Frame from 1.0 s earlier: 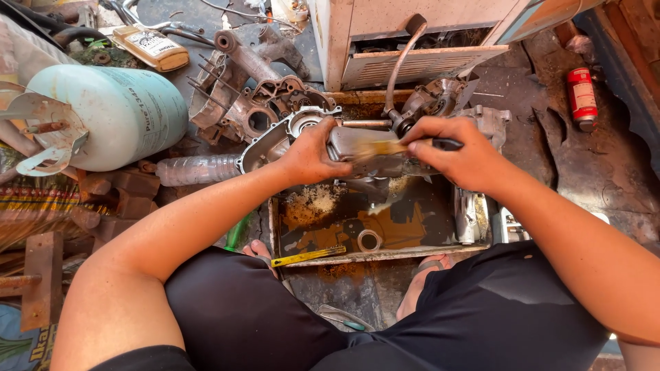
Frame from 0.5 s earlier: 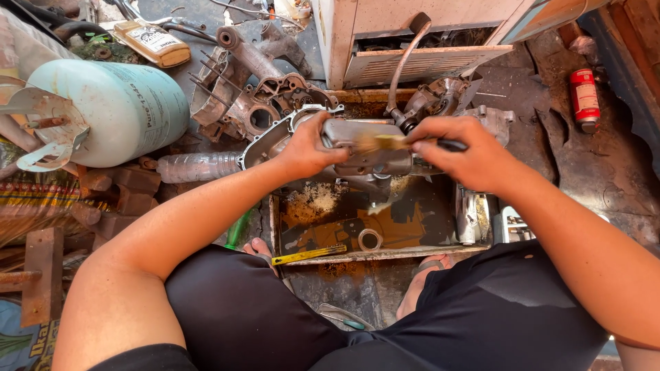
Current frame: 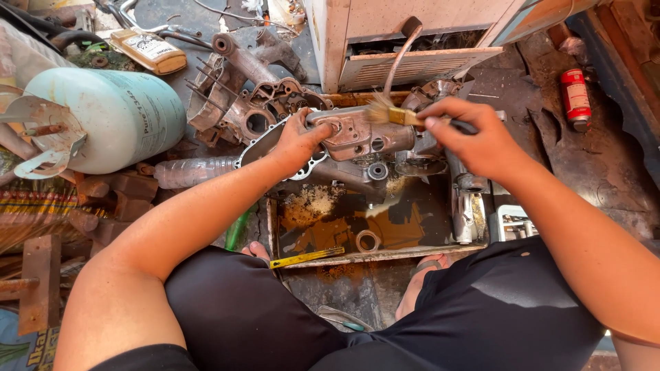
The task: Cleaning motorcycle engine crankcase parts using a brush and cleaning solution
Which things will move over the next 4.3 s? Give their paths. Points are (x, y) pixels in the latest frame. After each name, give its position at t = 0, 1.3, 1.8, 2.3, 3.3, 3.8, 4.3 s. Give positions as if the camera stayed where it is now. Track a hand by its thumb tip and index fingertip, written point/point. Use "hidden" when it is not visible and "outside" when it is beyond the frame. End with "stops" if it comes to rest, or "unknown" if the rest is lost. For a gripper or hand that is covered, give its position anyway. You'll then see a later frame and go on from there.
boxy metal engine housing part: (361, 134) (351, 129) (351, 116) (354, 124) (351, 107) (339, 76) (292, 33)
paintbrush with yellow and black handle: (419, 120) (445, 118) (487, 104) (469, 109) (420, 133) (423, 101) (366, 156)
left hand: (328, 131)/(321, 127) (323, 123)/(317, 121) (299, 111)/(314, 111) (306, 117)/(317, 121) (307, 110)/(326, 134) (291, 92)/(320, 109) (284, 72)/(258, 35)
right hand: (429, 123)/(417, 119) (455, 121)/(446, 121) (523, 99)/(507, 96) (487, 97)/(473, 106) (426, 141)/(416, 137) (419, 127)/(423, 116) (376, 177)/(364, 160)

